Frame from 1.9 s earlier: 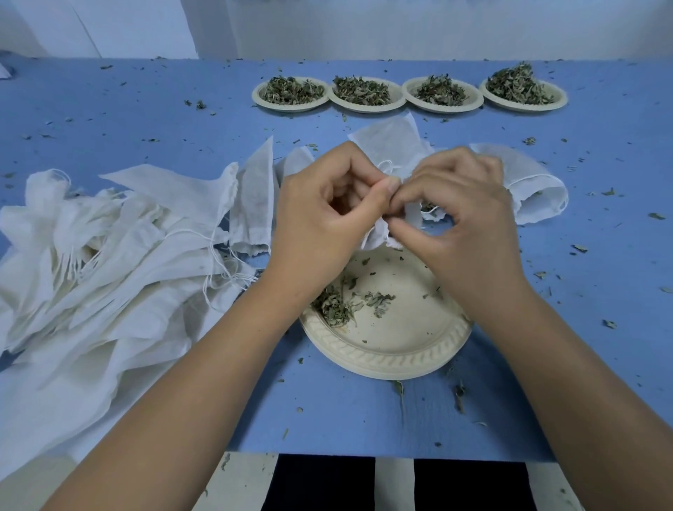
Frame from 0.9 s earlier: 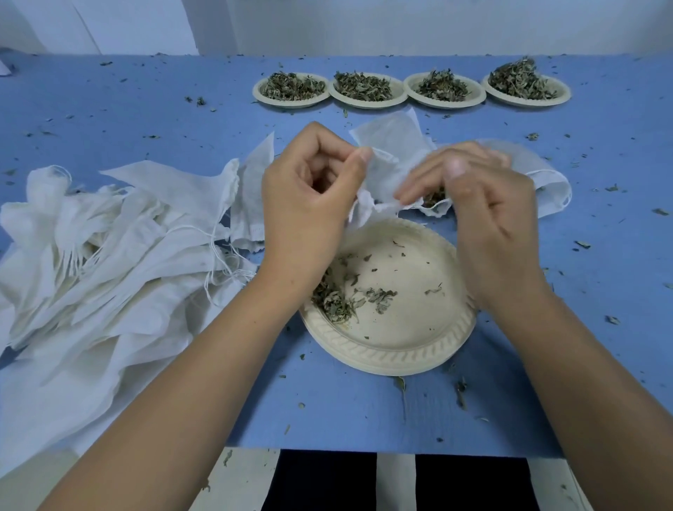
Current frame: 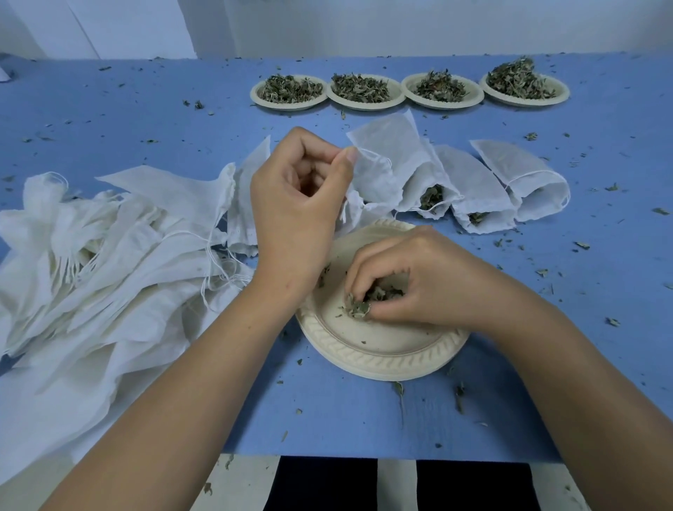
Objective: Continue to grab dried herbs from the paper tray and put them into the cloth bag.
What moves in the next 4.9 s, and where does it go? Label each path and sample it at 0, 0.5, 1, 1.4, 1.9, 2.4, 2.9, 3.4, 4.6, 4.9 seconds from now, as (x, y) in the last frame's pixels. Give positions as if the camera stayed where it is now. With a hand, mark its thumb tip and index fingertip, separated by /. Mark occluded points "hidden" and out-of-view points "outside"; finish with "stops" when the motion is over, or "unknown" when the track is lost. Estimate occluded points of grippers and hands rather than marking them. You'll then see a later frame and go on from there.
white drawstring cloth bag: (368, 188) (374, 232) (374, 236) (366, 215) (370, 195) (367, 189) (369, 189) stops
pinch of dried herbs: (363, 302) (398, 208) (385, 206) (375, 205) hidden hidden hidden hidden hidden hidden
pinch of dried herbs: hidden (391, 302) (391, 302) (391, 302) (391, 302) (391, 302) (391, 302) (391, 302) (357, 332) (365, 332)
left hand: (347, 149)/(339, 169) (388, 180)/(382, 193) (390, 181)/(384, 196) (371, 161)/(364, 179) (356, 151)/(351, 168) (345, 143)/(339, 165) (348, 147)/(342, 169) (348, 146)/(342, 168) (353, 149)/(347, 168) (353, 149)/(347, 168)
right hand: (364, 304)/(358, 305) (392, 212)/(384, 210) (389, 219)/(376, 224) (383, 213)/(379, 198) (426, 171)/(398, 208) (364, 247)/(367, 282) (356, 269)/(358, 287) (358, 303)/(367, 316) (355, 351)/(342, 343) (355, 348)/(348, 346)

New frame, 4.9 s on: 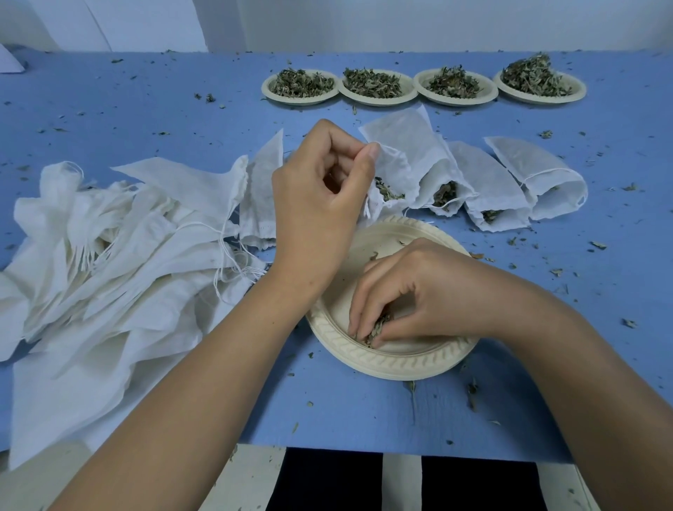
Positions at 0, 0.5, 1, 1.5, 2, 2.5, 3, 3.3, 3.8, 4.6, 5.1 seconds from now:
white drawstring cloth bag: (387, 184) (391, 184) (390, 220) (389, 224) (395, 216) (465, 66) (523, 161) (530, 150) stops
paper tray of dried herbs: (540, 84) (540, 84) (540, 84) (540, 84) (540, 84) (540, 84) (540, 84) (540, 84) (539, 80) (587, 99) (488, 133)
pinch of dried herbs: (376, 327) (391, 262) (418, 206) hidden hidden hidden hidden hidden hidden hidden hidden
left hand: (370, 142)/(364, 161) (376, 146)/(367, 165) (399, 165)/(394, 180) (399, 169)/(395, 183) (404, 175)/(398, 190) (618, 70)/(596, 77) (584, 79)/(535, 112) (538, 52)/(501, 80) (493, 74)/(471, 93) (529, 59)/(509, 81) (422, 110)/(393, 101)
right hand: (367, 343)/(360, 340) (372, 274)/(377, 257) (404, 201)/(397, 191) (405, 212)/(397, 223) (394, 224)/(377, 234) (564, 130)/(547, 137) (581, 156)/(563, 168) (594, 60)/(576, 77) (535, 112)/(529, 93) (590, 115)/(586, 116) (477, 183)/(475, 177)

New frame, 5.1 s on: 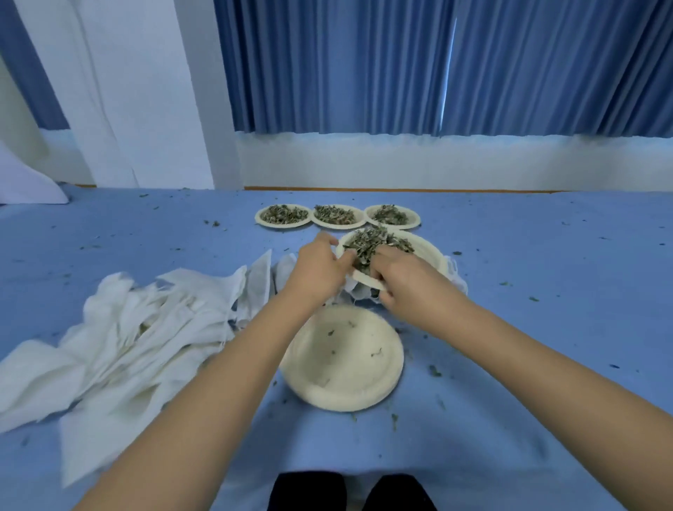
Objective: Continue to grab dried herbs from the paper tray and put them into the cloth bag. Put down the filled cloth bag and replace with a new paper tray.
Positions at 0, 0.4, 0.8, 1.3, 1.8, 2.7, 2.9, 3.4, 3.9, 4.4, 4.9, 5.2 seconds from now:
white drawstring cloth bag: (208, 287) (208, 287) (185, 277) (205, 260) (345, 243) (347, 250) (350, 253) (317, 246) (320, 263) (335, 289) (338, 305) (345, 303)
paper tray of dried herbs: (391, 256) (357, 329) (336, 344) (337, 346) stops
clump of dried herbs: hidden hidden hidden hidden hidden hidden hidden (336, 324) (348, 290) (349, 282) (347, 289) (350, 290)
left hand: (351, 245)/(337, 238) (302, 315)/(300, 311) (232, 279)/(219, 291) (216, 276)/(229, 279) (337, 261)/(336, 266) (340, 276)/(338, 279) (329, 270)/(325, 277) (279, 243)/(284, 237) (330, 281)/(332, 283) (333, 276)/(337, 275) (332, 270)/(333, 271) (338, 272)/(340, 274)
right hand: (384, 285)/(379, 282) (328, 363)/(323, 354) (307, 379)/(306, 370) (296, 359)/(304, 357) (348, 256)/(350, 259) (343, 270)/(345, 270) (344, 275)/(346, 275) (323, 344)/(310, 318) (352, 297)/(338, 282) (362, 285)/(349, 274) (345, 303)/(334, 280) (350, 290)/(345, 286)

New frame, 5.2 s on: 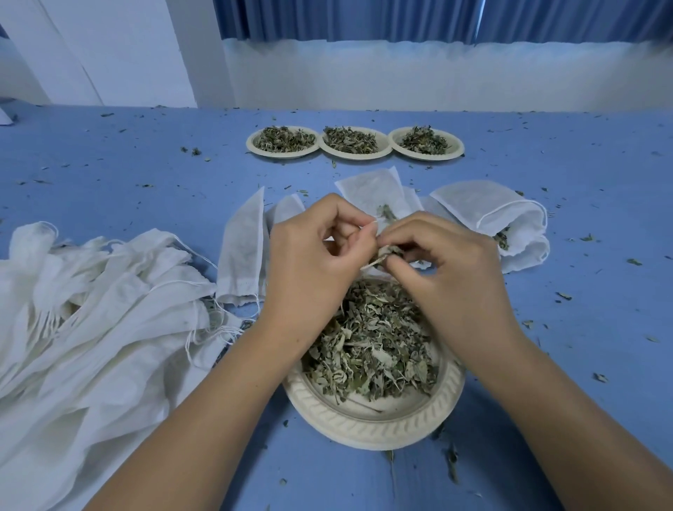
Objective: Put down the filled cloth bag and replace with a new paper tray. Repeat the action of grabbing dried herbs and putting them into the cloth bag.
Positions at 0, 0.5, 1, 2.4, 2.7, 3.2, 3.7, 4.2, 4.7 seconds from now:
white drawstring cloth bag: (373, 268) (373, 274) (391, 260) (377, 241) (377, 263) (325, 191) (369, 231) (369, 284) (360, 271)
clump of dried herbs: hidden hidden hidden hidden hidden hidden (387, 272) (386, 264) (381, 250)
left hand: (369, 226)/(372, 229) (371, 225)/(373, 229) (376, 231)/(377, 233) (360, 220)/(363, 225) (377, 226)/(378, 231) (297, 174)/(303, 177) (358, 222)/(356, 228) (377, 230)/(374, 236) (363, 230)/(360, 234)
right hand: (386, 253)/(380, 249) (375, 261)/(373, 267) (386, 251)/(387, 237) (434, 232)/(439, 220) (375, 247)/(369, 248) (403, 318)/(389, 282) (393, 280)/(399, 254) (396, 257)/(392, 257) (380, 267)/(384, 238)

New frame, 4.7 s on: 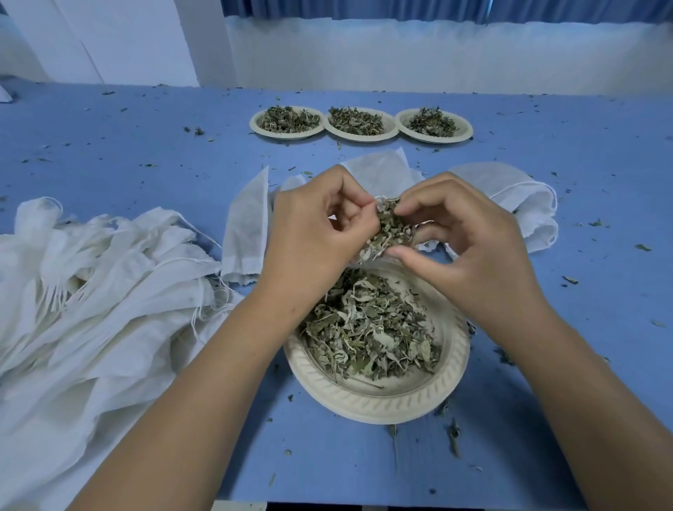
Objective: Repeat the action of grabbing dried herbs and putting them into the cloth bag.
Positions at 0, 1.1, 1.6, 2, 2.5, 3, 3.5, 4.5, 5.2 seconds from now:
white drawstring cloth bag: (365, 251) (378, 229) (381, 224) (381, 225) (393, 234) (342, 170) (349, 203) (389, 246) (387, 231)
clump of dried herbs: hidden hidden hidden hidden hidden hidden (384, 281) (405, 238) (421, 243)
left hand: (369, 208)/(366, 213) (370, 196)/(363, 206) (378, 198)/(369, 209) (380, 192)/(372, 201) (392, 210)/(384, 210) (315, 144)/(314, 163) (330, 183)/(328, 194) (391, 213)/(384, 220) (383, 208)/(378, 214)
right hand: (385, 246)/(391, 216) (425, 215)/(395, 219) (385, 250)/(371, 250) (370, 254)/(372, 248) (381, 258)/(367, 244) (393, 229)/(396, 226) (366, 298)/(359, 278) (401, 236)/(386, 219) (386, 249)/(404, 216)

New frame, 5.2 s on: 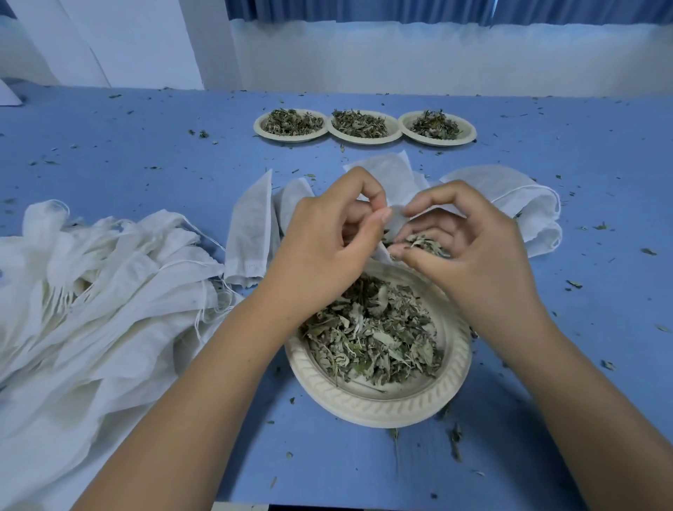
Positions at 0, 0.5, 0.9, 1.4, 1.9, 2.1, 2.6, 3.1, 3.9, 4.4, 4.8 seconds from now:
white drawstring cloth bag: (389, 234) (399, 243) (391, 224) (381, 226) (394, 228) (357, 196) (357, 215) (364, 228) (378, 234) (382, 234) (388, 242)
clump of dried herbs: (423, 247) (412, 237) hidden hidden hidden hidden hidden hidden hidden hidden hidden
clump of dried herbs: hidden hidden hidden hidden hidden hidden (381, 296) (406, 221) (389, 222) (388, 226) (395, 230)
left hand: (385, 211)/(381, 217) (398, 215)/(389, 224) (380, 197)/(375, 207) (373, 182)/(369, 196) (406, 226)/(394, 219) (337, 169)/(338, 167) (355, 196)/(358, 201) (376, 197)/(363, 209) (372, 189)/(366, 205) (375, 193)/(367, 207) (391, 207)/(381, 221)
right hand: (388, 252)/(406, 219) (394, 239)/(419, 229) (445, 216)/(404, 221) (395, 232)/(407, 233) (398, 250)/(382, 259) (372, 251)/(370, 228) (349, 312)/(345, 288) (398, 222)/(407, 202) (393, 240)/(387, 204) (383, 242)/(386, 220) (399, 219)/(399, 233)

